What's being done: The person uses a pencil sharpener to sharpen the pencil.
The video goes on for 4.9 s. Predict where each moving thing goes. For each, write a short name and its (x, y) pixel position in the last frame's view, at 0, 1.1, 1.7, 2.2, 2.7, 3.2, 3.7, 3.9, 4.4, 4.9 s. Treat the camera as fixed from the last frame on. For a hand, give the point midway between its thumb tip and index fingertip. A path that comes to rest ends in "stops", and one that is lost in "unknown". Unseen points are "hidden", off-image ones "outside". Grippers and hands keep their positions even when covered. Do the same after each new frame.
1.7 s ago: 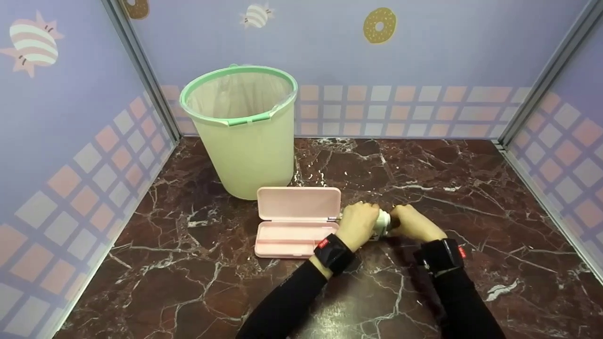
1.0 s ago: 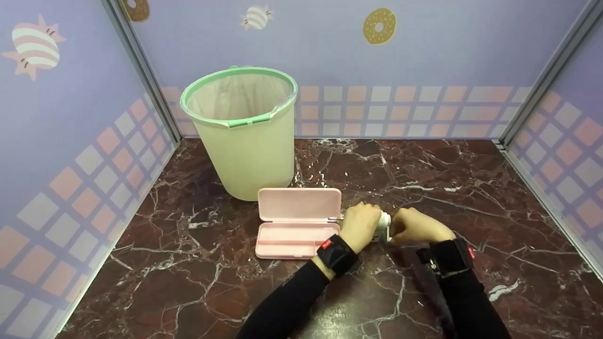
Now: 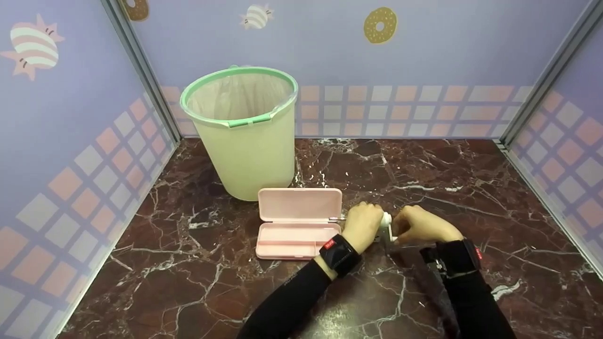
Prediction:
right hand: (395, 238) (395, 224) (394, 212) (394, 205) (388, 198) (384, 211) (387, 225) (389, 233) (394, 237) (393, 229)

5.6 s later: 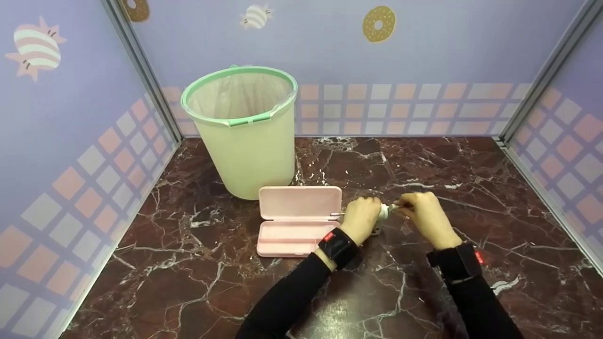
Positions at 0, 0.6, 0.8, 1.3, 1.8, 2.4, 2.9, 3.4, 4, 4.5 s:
right hand: (393, 205) (392, 200) (390, 198) (390, 194) (389, 193) (383, 199) (386, 208) (385, 217) (388, 223) (389, 229)

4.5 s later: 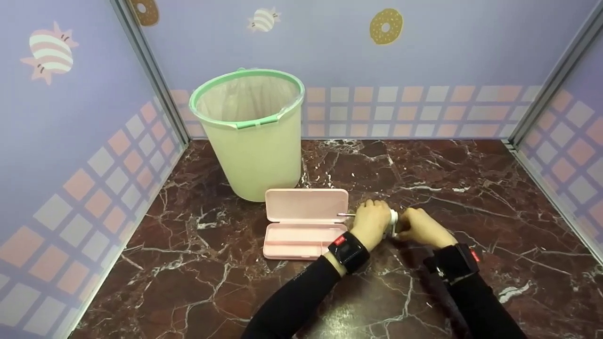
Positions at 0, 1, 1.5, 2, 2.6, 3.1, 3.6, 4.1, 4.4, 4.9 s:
right hand: (396, 232) (398, 227) (398, 216) (399, 203) (394, 195) (390, 202) (393, 209) (391, 220) (392, 226) (393, 232)

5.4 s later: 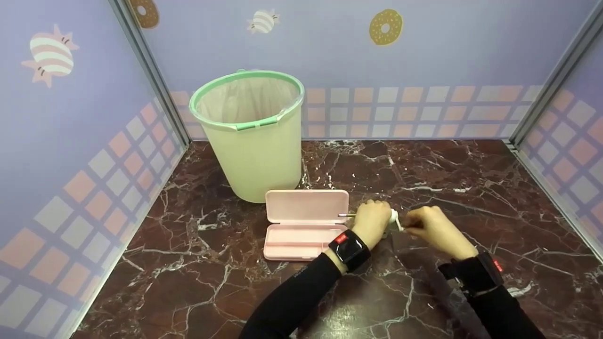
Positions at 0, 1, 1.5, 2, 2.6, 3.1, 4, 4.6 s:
right hand: (398, 227) (399, 200) (394, 194) (393, 197) (391, 202) (392, 214) (399, 233) (398, 231)

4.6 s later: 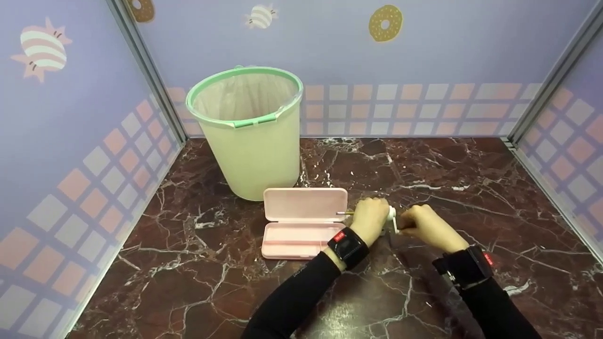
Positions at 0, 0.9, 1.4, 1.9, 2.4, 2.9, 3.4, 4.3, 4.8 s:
right hand: (397, 230) (396, 225) (400, 210) (397, 195) (392, 197) (391, 212) (394, 230) (397, 227) (397, 220)

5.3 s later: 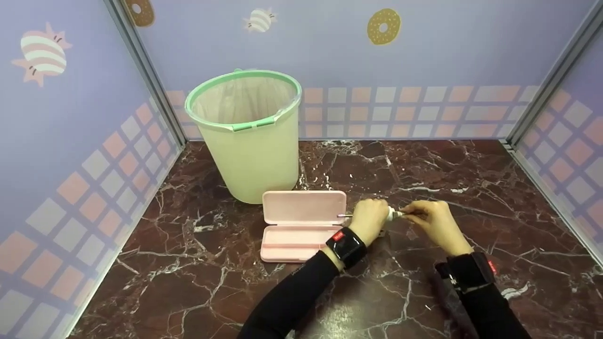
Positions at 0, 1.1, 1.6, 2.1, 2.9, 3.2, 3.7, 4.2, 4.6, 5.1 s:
right hand: (399, 212) (391, 197) (390, 209) (396, 231) (399, 211) (396, 199) (389, 205) (392, 220) (397, 231) (396, 200)

